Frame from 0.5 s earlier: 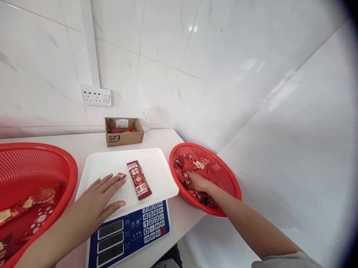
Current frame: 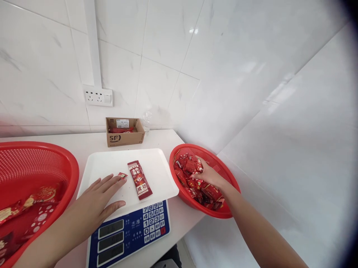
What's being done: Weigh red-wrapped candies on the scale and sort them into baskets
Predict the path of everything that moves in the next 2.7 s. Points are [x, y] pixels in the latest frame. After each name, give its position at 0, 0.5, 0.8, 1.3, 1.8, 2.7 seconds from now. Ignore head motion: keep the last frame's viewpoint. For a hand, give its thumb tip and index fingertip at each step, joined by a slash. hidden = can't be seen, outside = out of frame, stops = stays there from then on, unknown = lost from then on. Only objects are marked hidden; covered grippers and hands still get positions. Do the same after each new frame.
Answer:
red candy packet with white flower pattern: [190, 170] [173, 172] [119, 186] [119, 187] [124, 189] [126, 189]
red candy packet with white and gold print: [195, 163] [183, 161] [136, 174] [151, 171] [146, 174] [148, 175]
left hand: [123, 201]/[127, 179] [132, 203]/[133, 172] [129, 188]/[136, 173] [121, 189]/[123, 183] [123, 193]/[129, 172] [127, 195]/[132, 185]
right hand: [192, 174]/[194, 157] [173, 161]/[177, 156] [126, 175]/[129, 168] [154, 176]/[149, 162] [149, 178]/[141, 168] [146, 169]/[140, 162]

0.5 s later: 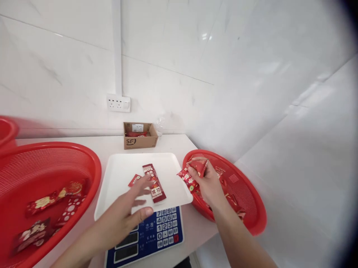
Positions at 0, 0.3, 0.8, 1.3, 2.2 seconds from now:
red candy packet with white flower pattern: [187, 178] [137, 186] [136, 187] [141, 190] [142, 190]
red candy packet with white and gold print: [199, 167] [153, 177] [164, 175] [160, 178] [163, 178]
left hand: [149, 204]/[149, 174] [147, 189]/[151, 176] [138, 190]/[139, 184] [139, 194]/[145, 175] [143, 196]/[147, 187]
right hand: [188, 167]/[192, 162] [143, 177]/[146, 170] [168, 180]/[163, 166] [163, 181]/[156, 171] [161, 173]/[155, 166]

